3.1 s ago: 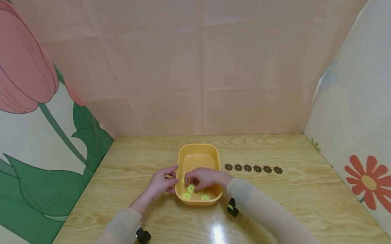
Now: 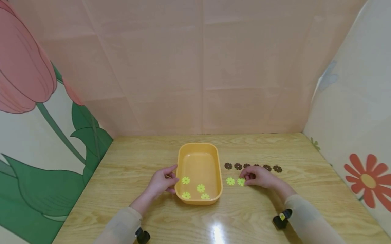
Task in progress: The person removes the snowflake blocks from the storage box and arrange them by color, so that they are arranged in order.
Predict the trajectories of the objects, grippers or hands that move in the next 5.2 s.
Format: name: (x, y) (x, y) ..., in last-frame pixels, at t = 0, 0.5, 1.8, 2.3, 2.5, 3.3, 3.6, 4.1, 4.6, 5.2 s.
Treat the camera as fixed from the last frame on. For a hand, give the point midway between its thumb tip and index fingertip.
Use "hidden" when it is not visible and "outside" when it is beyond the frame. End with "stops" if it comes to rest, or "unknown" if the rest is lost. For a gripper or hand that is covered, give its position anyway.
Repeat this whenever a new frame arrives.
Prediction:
right hand: (249, 182) (249, 178) (200, 185) (195, 193) (194, 194) (194, 194) (194, 194) (193, 196) (194, 195) (193, 191)

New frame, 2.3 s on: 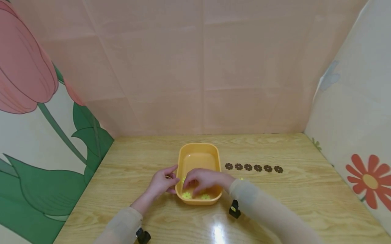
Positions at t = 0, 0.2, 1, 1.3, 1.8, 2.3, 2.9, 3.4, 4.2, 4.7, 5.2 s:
yellow snowflake block: (186, 195) (186, 195) (187, 194) (187, 194) (186, 195) (187, 194) (186, 193) (195, 175) (242, 175) (253, 180) (253, 182)
right hand: (195, 193) (195, 194) (194, 194) (195, 194) (194, 196) (194, 195) (194, 192) (203, 175) (250, 173) (262, 179) (262, 180)

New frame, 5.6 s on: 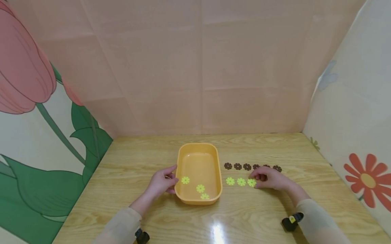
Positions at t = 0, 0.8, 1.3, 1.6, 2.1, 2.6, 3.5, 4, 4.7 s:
yellow snowflake block: (185, 180) (185, 180) (185, 180) (185, 180) (185, 180) (185, 180) (187, 182) (187, 182) (191, 172)
right hand: (260, 182) (253, 176) (218, 173) (202, 174) (194, 177) (192, 179) (195, 183) (193, 183) (198, 173)

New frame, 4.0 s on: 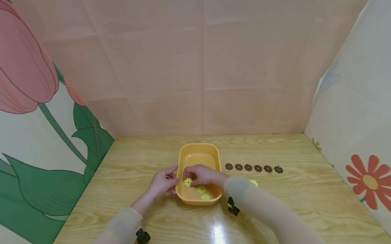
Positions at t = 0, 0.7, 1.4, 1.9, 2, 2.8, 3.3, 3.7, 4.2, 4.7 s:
yellow snowflake block: (188, 182) (192, 173) (230, 166) (259, 175) (263, 178) (264, 183) stops
right hand: (194, 183) (199, 173) (236, 166) (266, 175) (270, 177) (271, 183) (271, 184) (272, 181) (250, 175) (217, 179)

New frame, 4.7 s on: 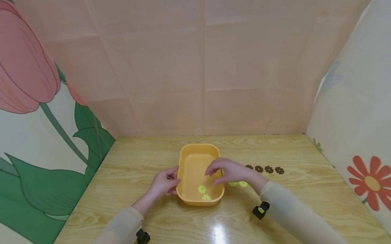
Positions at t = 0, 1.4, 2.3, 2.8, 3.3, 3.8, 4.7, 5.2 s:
yellow snowflake block: (202, 189) (196, 182) (194, 183) (193, 184) (192, 183) (190, 183) (225, 170) (257, 175)
yellow snowflake block: (206, 197) (196, 190) (193, 193) stops
right hand: (218, 180) (201, 186) (200, 186) (200, 185) (199, 185) (198, 183) (232, 170) (264, 174)

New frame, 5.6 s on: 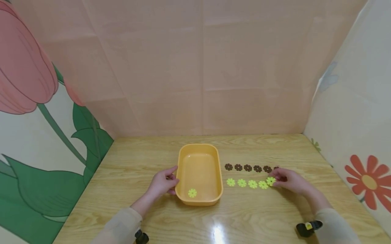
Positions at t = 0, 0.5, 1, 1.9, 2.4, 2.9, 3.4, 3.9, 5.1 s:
right hand: (278, 181) (280, 184) (281, 184) (229, 174) (205, 184) (199, 191) stops

